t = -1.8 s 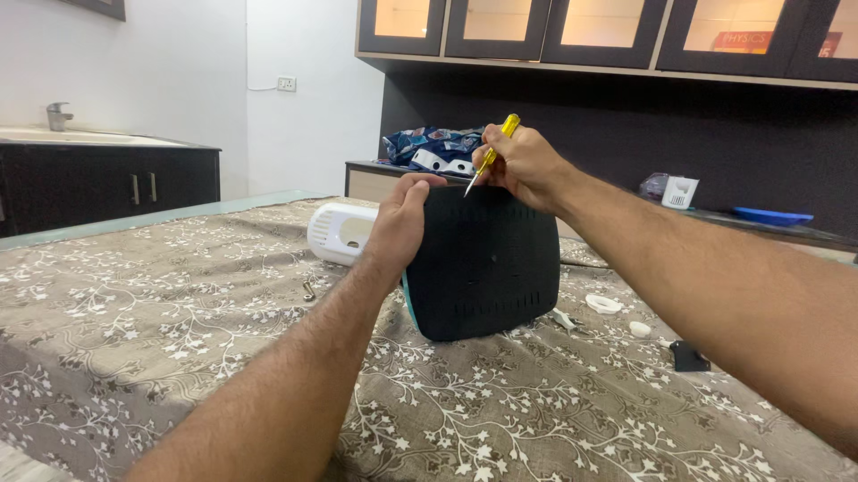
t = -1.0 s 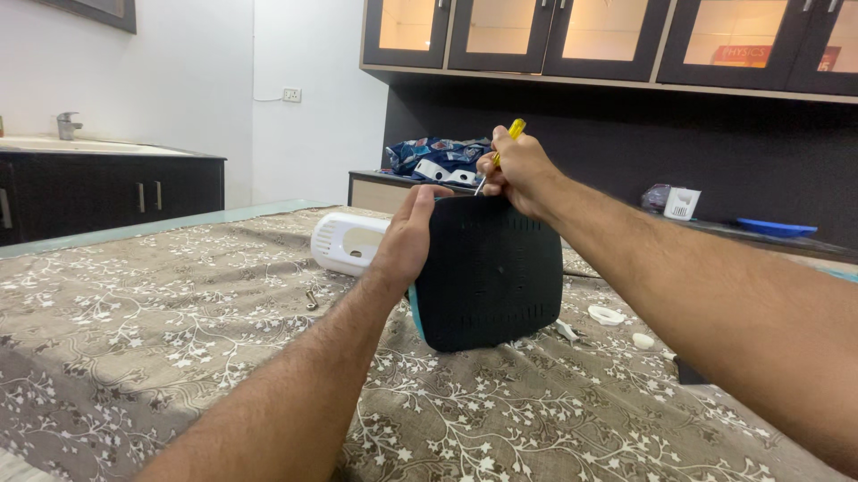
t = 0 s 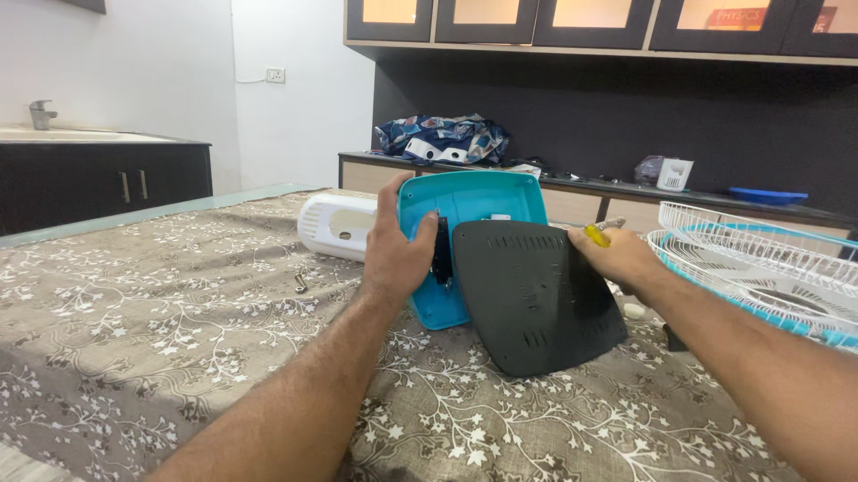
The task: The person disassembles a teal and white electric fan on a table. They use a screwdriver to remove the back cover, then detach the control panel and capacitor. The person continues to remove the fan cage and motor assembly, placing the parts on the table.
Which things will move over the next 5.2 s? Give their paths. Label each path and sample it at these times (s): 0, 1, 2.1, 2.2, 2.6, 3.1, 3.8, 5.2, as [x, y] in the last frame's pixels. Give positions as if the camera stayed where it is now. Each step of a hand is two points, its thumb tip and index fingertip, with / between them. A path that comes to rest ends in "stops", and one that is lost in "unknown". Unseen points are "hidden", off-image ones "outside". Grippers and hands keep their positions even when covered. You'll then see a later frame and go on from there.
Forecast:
yellow-handled screwdriver: [599, 236] [787, 198] [629, 203] [591, 219] [512, 283] [500, 298] stops
black base cover plate: [536, 296] [694, 218] [692, 255] stops
teal fan base with white motor housing: [469, 221] [475, 247] [482, 247] [486, 246] [482, 245] stops
black push-button switch block: [441, 250] [444, 249] [452, 241] stops
left hand: [432, 216]/[407, 173] [435, 220]/[406, 187] [457, 255]/[433, 233] [462, 253]/[443, 234] [454, 253]/[428, 238] [459, 266]/[437, 251] [460, 267]/[442, 256] [458, 267]/[440, 259]
right hand: [575, 235]/[594, 259] [765, 194]/[784, 203] [629, 185]/[616, 202] [596, 205]/[585, 219] [531, 270]/[513, 276] [517, 296]/[501, 297] [523, 287]/[515, 313] [508, 300]/[521, 308]

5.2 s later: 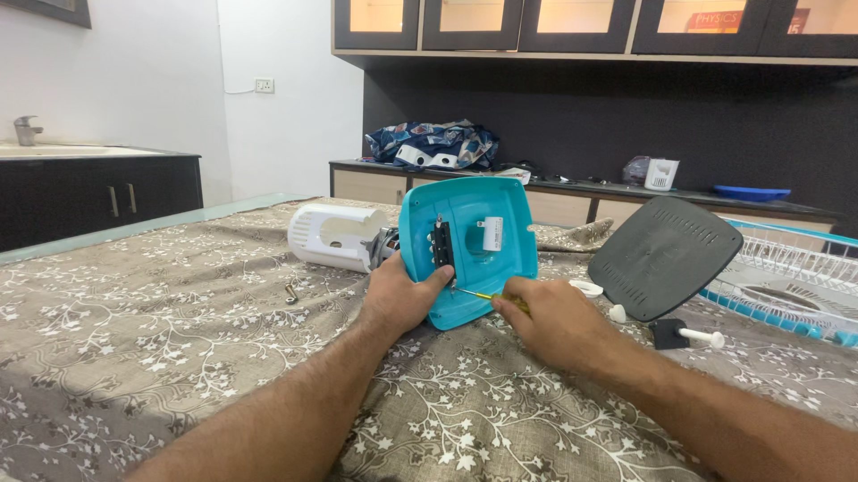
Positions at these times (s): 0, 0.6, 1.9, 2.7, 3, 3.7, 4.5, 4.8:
right hand: [496, 304]/[511, 312] [485, 294]/[503, 315] [481, 305]/[494, 300] [482, 305]/[500, 306] [482, 303]/[498, 308] [484, 297]/[504, 334] [485, 293]/[506, 317] [483, 296]/[510, 317]

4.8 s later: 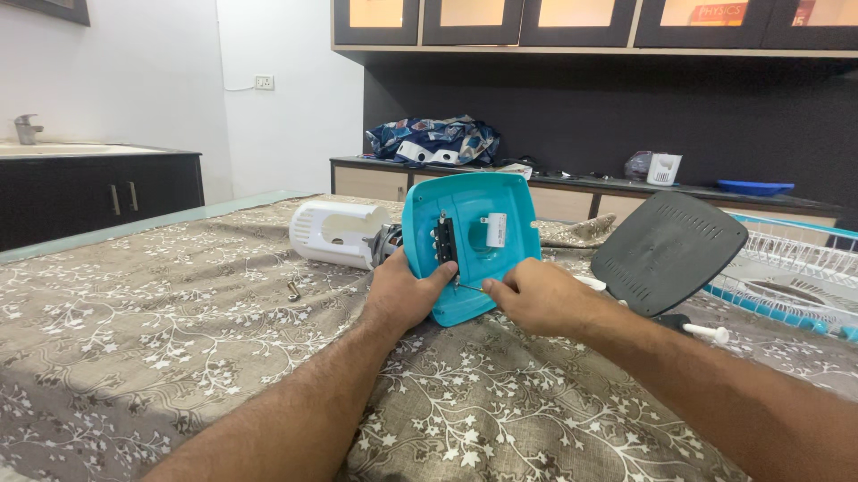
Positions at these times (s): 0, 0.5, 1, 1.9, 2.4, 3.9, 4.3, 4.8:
yellow-handled screwdriver: [483, 291] [482, 290] [486, 292] [499, 270] [475, 272] [576, 270] [579, 282] [564, 209]
left hand: [452, 269]/[433, 258] [452, 269]/[435, 259] [452, 269]/[432, 259] [452, 268]/[435, 259] [452, 269]/[434, 259] [452, 268]/[435, 257] [452, 267]/[432, 259] [448, 249]/[419, 250]
right hand: [486, 292]/[513, 313] [485, 290]/[508, 307] [488, 297]/[508, 310] [478, 286]/[498, 295] [460, 289]/[472, 285] [568, 284]/[586, 293] [577, 298]/[590, 310] [572, 215]/[553, 230]

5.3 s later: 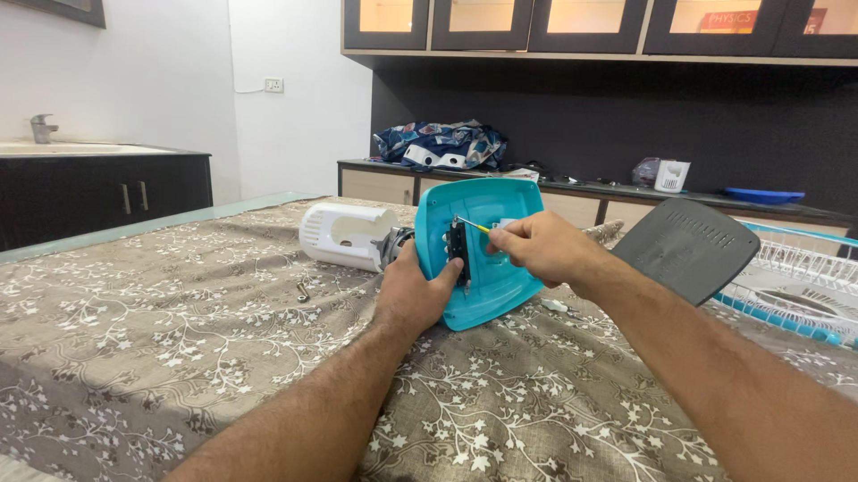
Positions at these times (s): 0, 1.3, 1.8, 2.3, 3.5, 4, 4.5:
right hand: [492, 234]/[488, 255] [501, 215]/[493, 258] [494, 220]/[499, 259] [484, 217]/[522, 253] [484, 222]/[512, 251] [484, 229]/[508, 232] [484, 217]/[512, 250]

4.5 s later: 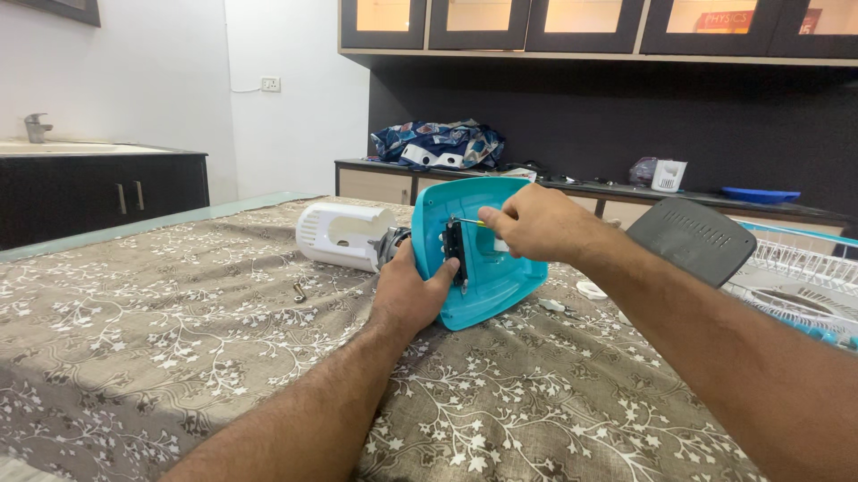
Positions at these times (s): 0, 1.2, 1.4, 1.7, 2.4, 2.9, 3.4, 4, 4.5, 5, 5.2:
yellow-handled screwdriver: [480, 222] [473, 197] [461, 202] [453, 208] [455, 210] [456, 206] [454, 208] [576, 258] [595, 255] [482, 249] [476, 251]
teal fan base with white motor housing: [479, 252] [478, 257] [477, 258] [478, 260] [478, 261] [478, 260] [479, 260] [480, 253] [481, 252] [481, 238] [482, 235]
right hand: [482, 217]/[510, 250] [453, 214]/[469, 219] [450, 214]/[471, 224] [448, 214]/[462, 212] [451, 219]/[459, 209] [448, 215]/[461, 207] [455, 218]/[467, 220] [576, 276]/[596, 288] [586, 259]/[606, 284] [455, 272]/[476, 256] [450, 279]/[468, 262]

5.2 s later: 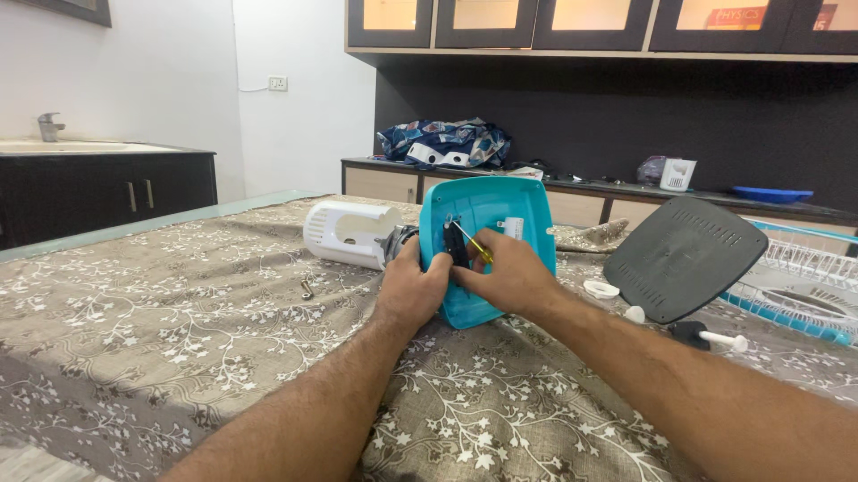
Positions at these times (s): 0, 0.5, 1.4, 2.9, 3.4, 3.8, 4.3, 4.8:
right hand: [454, 276]/[472, 259] [459, 271]/[477, 269] [453, 266]/[471, 250] [456, 262]/[477, 262] [456, 265]/[480, 265] [462, 258]/[481, 259] [458, 261]/[481, 265] [459, 264]/[483, 266]

